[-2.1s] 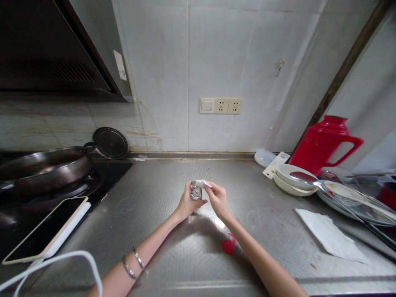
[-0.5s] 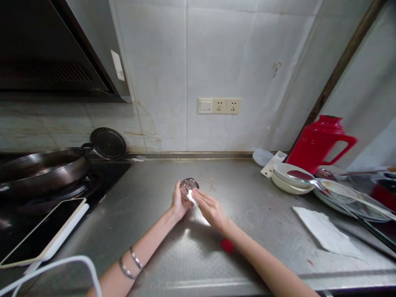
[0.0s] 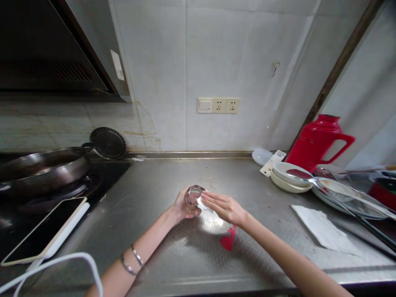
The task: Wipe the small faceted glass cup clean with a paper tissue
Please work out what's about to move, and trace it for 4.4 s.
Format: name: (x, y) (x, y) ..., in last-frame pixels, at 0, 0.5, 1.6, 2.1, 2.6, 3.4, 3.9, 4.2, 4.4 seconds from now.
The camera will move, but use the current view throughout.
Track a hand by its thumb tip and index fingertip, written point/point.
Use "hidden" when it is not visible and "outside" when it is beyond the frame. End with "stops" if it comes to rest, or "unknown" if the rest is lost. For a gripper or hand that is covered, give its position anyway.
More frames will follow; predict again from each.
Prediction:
small faceted glass cup: (195, 197) (201, 215) (191, 196) (192, 195) (200, 208) (195, 197) hidden hidden hidden
small folded white paper tissue: (201, 202) (195, 204) (193, 202) (184, 202) (194, 197) (205, 196) (190, 211) (187, 209) (189, 206)
left hand: (194, 186)/(204, 197) (204, 195)/(212, 218) (188, 187)/(199, 196) (196, 192)/(202, 192) (199, 195)/(206, 206) (194, 192)/(203, 196) unknown
right hand: (212, 209)/(202, 202) (203, 205)/(193, 203) (203, 208)/(192, 202) (191, 208)/(181, 201) (202, 200)/(194, 198) (209, 201)/(203, 194) (201, 215)/(191, 209) (197, 213)/(187, 208) (198, 208)/(188, 205)

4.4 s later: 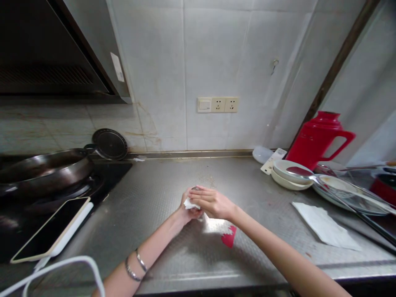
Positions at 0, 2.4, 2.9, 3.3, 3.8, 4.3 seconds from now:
small folded white paper tissue: (190, 204) (188, 198) (190, 203) (195, 193) (206, 186) (191, 196)
right hand: (199, 206)/(189, 203) (196, 200)/(186, 195) (199, 207)/(188, 199) (205, 197)/(193, 192) (209, 191)/(201, 186) (201, 201)/(188, 193)

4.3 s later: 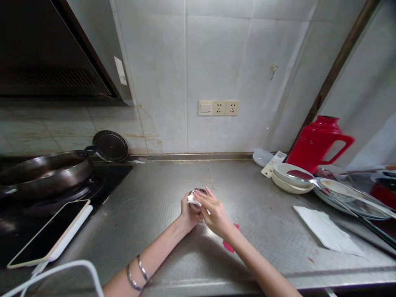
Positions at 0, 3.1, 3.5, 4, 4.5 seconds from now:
small faceted glass cup: (197, 198) (192, 196) (192, 196) (194, 189) (194, 190)
small folded white paper tissue: (193, 199) (196, 195) (194, 193) (210, 180) (207, 183)
left hand: (194, 193)/(200, 198) (189, 187)/(197, 190) (188, 188)/(198, 193) (190, 181)/(197, 186) (202, 196)/(191, 179)
right hand: (203, 204)/(190, 196) (206, 200)/(196, 195) (205, 198)/(195, 195) (212, 179)/(210, 186) (209, 180)/(207, 186)

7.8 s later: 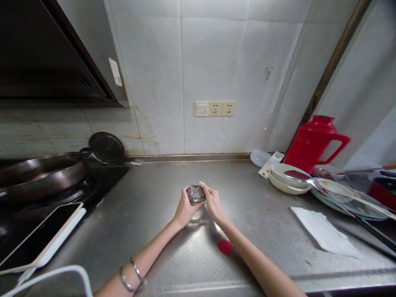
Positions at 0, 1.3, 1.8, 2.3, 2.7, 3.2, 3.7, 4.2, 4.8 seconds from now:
right hand: (204, 185)/(200, 196) (201, 187)/(192, 191) (204, 181)/(198, 189) (201, 185)/(198, 197) (205, 185)/(200, 192) (203, 185)/(200, 195) (205, 183)/(204, 195) (204, 184)/(201, 195) (207, 182)/(204, 192)

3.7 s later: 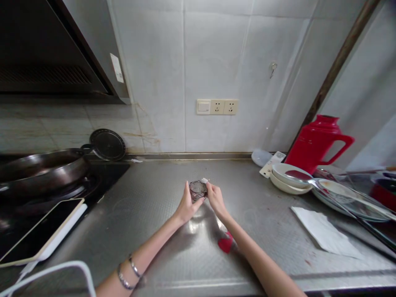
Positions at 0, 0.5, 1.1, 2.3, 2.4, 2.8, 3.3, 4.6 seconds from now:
small faceted glass cup: (198, 191) (197, 191) (199, 188) (197, 191) (196, 189) (190, 189) (197, 191) (197, 190)
right hand: (207, 181)/(205, 193) (205, 182)/(202, 193) (208, 181)/(206, 190) (208, 182)/(207, 194) (207, 183)/(206, 195) (202, 188)/(198, 198) (206, 183)/(202, 194) (208, 183)/(204, 193)

